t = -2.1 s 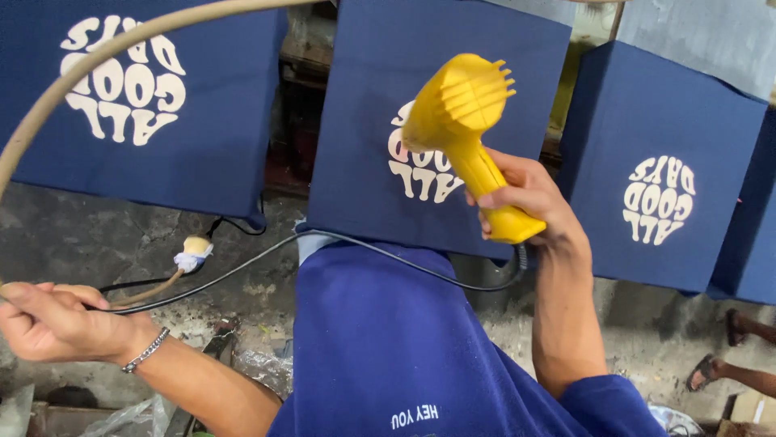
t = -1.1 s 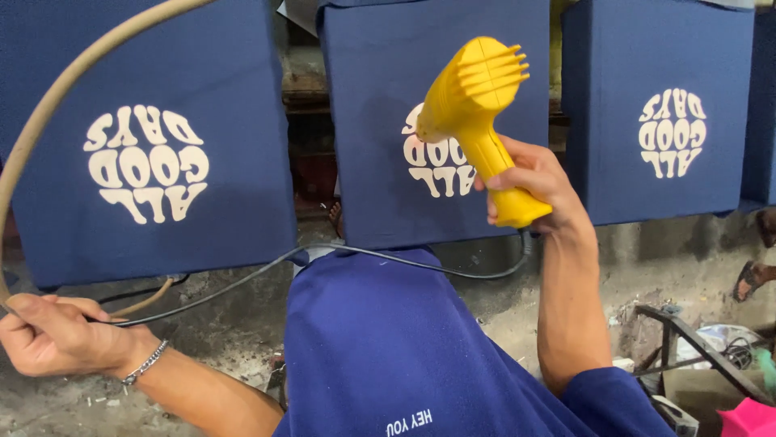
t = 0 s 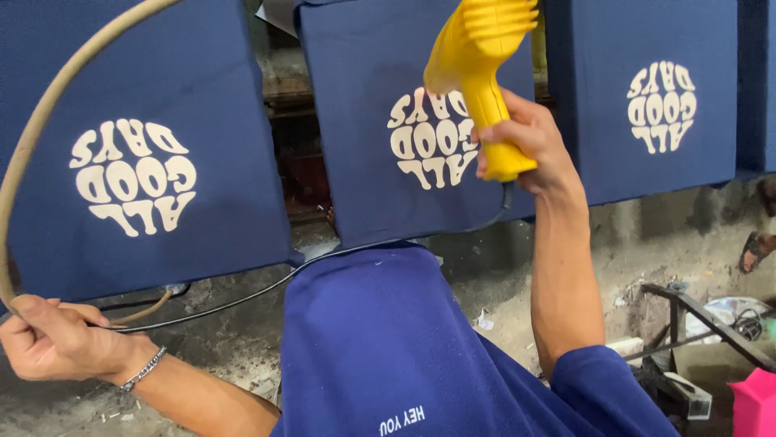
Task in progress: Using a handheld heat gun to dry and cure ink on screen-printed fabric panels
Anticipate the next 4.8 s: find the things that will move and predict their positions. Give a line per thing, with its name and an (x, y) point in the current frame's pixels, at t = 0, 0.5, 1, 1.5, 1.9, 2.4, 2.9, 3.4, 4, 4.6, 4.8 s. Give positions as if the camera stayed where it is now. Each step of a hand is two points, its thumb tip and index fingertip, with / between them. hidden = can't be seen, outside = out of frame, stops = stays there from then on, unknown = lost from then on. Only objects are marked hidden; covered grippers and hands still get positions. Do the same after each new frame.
yellow heat gun: (478, 70) (504, 94) (498, 80) (538, 102) (533, 135) (299, 181) (51, 245) outside outside (21, 242) (35, 258)
beige extension cord: (46, 104) (49, 107) (55, 103) (82, 84) (60, 101) outside outside outside outside outside outside
left hand: (19, 299)/(60, 312) (16, 287)/(65, 300) (28, 277)/(70, 294) (28, 277)/(69, 299) (15, 289)/(65, 321) outside outside outside outside outside outside
right hand: (480, 134)/(467, 107) (511, 160)/(494, 128) (501, 140)/(487, 113) (536, 164)/(524, 137) (541, 195)/(528, 175) (327, 261)/(309, 214) (65, 322)/(74, 257) outside/(25, 233) outside/(5, 228) (20, 332)/(48, 250) (29, 347)/(63, 280)

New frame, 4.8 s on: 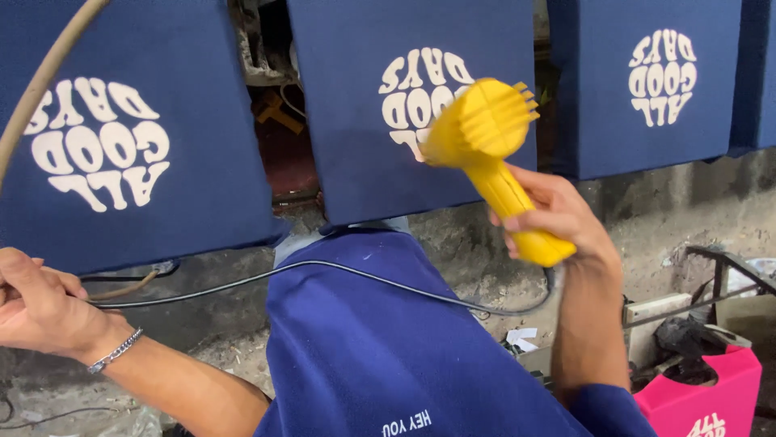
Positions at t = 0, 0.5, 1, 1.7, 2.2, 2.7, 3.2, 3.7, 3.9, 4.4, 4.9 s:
yellow heat gun: (481, 158) (497, 124) (493, 162) (524, 124) (552, 124) (467, 132) (439, 86) (473, 109) (470, 78) (504, 100) (508, 97)
beige extension cord: (32, 95) (83, 82) (58, 71) (86, 56) (70, 46) (42, 99) (82, 108) (70, 93) (71, 92) (102, 95) (118, 110)
left hand: (3, 249)/(43, 283) (10, 244)/(46, 274) (12, 233)/(51, 265) (17, 228)/(50, 255) (7, 232)/(44, 266) (4, 260)/(42, 280) (13, 275)/(51, 298) (7, 268)/(43, 295) (14, 261)/(47, 285) (27, 270)/(58, 292) (86, 296)/(115, 310)
right hand: (505, 227)/(480, 181) (502, 196)/(485, 140) (510, 231)/(484, 178) (522, 193)/(511, 150) (551, 193)/(540, 163) (491, 203)/(463, 149) (454, 158)/(438, 125) (492, 175)/(468, 139) (478, 147)/(463, 112) (519, 168)/(496, 125) (544, 158)/(504, 121)

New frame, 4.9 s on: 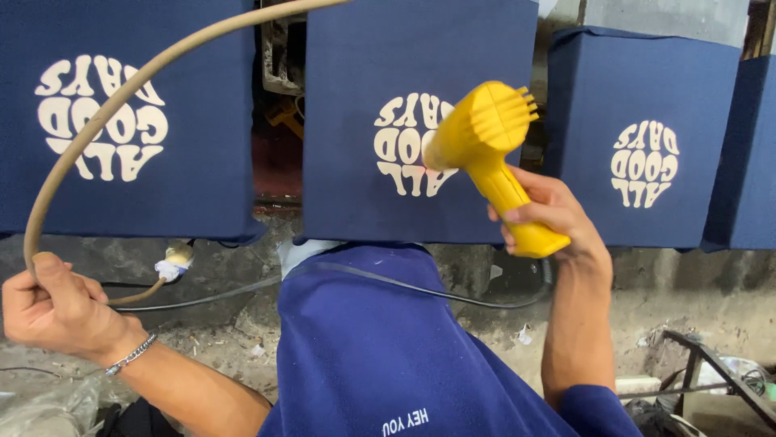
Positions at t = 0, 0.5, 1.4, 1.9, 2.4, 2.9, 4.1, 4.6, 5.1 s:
yellow heat gun: (483, 155) (504, 129) (530, 168) (521, 134) (500, 86) (512, 114) (461, 93) (450, 83) (437, 92)
beige extension cord: (126, 90) (161, 129) (185, 161) (167, 167) (96, 128) (222, 203) (215, 226) (210, 249) (203, 249)
left hand: (44, 256)/(69, 275) (96, 291)/(117, 308) (142, 318)/(165, 332) (120, 349)/(162, 361) (128, 408)/(163, 409) (134, 422)/(162, 424) outside/(183, 432) outside outside
right hand: (504, 218)/(478, 175) (521, 191)/(498, 143) (567, 227)/(526, 179) (552, 193)/(516, 159) (525, 148)/(492, 111) (547, 171)/(508, 128) (496, 153)/(467, 131) (481, 147)/(455, 121) (474, 152)/(443, 116)

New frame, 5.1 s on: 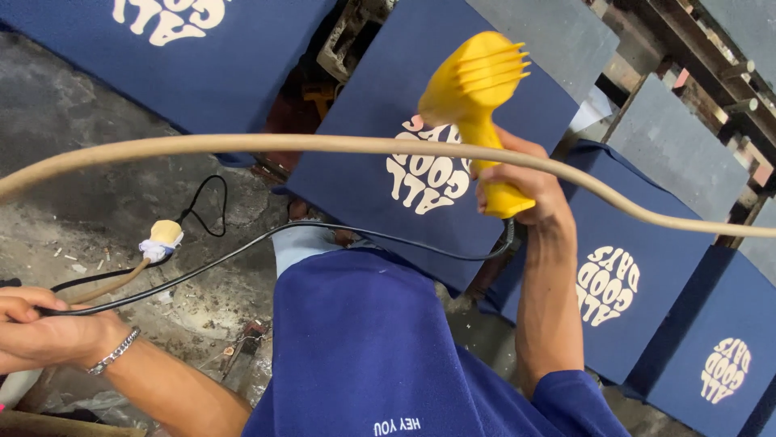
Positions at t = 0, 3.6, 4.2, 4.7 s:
yellow heat gun: (475, 112) hidden (228, 178) outside
beige extension cord: (182, 144) hidden (454, 270) outside
right hand: (481, 179)/(468, 137) (579, 259)/(632, 260) (276, 265)/(293, 201) (197, 67)/outside

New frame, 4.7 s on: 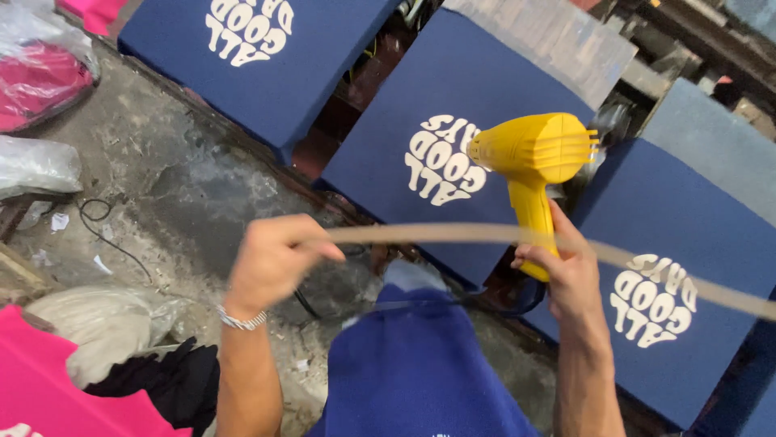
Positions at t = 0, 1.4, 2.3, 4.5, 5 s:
yellow heat gun: (529, 170) (452, 125) (471, 118) (460, 122) (442, 141)
beige extension cord: (461, 232) outside outside hidden outside
left hand: (343, 248)/(340, 249) outside/(91, 33) outside/(103, 25) unknown
right hand: (516, 251)/(544, 199) (422, 170)/(473, 157) (436, 160)/(481, 147) (430, 173)/(471, 154) (410, 190)/(448, 176)

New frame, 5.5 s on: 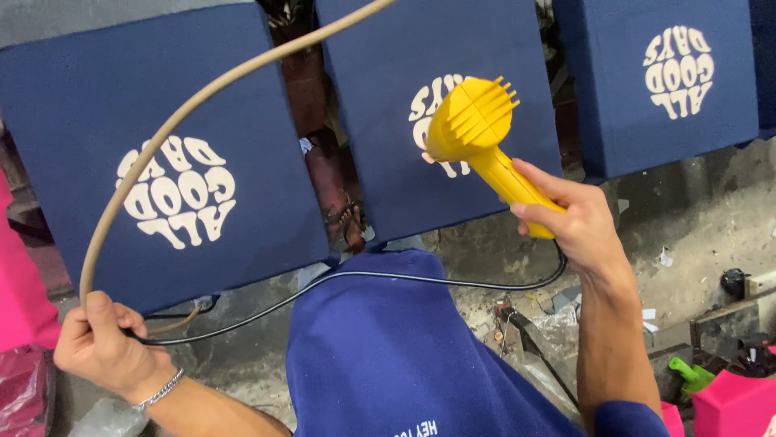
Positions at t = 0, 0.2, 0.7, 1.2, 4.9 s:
yellow heat gun: (478, 148) (469, 111) (506, 139) (503, 118) (521, 137)
beige extension cord: (170, 124) (170, 125) (152, 112) (175, 102) hidden
left hand: (95, 289)/(119, 325) (98, 286)/(122, 322) (95, 278)/(115, 322) (109, 275)/(127, 313) unknown
right hand: (514, 209)/(513, 165) (494, 176)/(500, 129) (534, 204)/(539, 157) (525, 178)/(535, 134) (538, 204)/(555, 159)

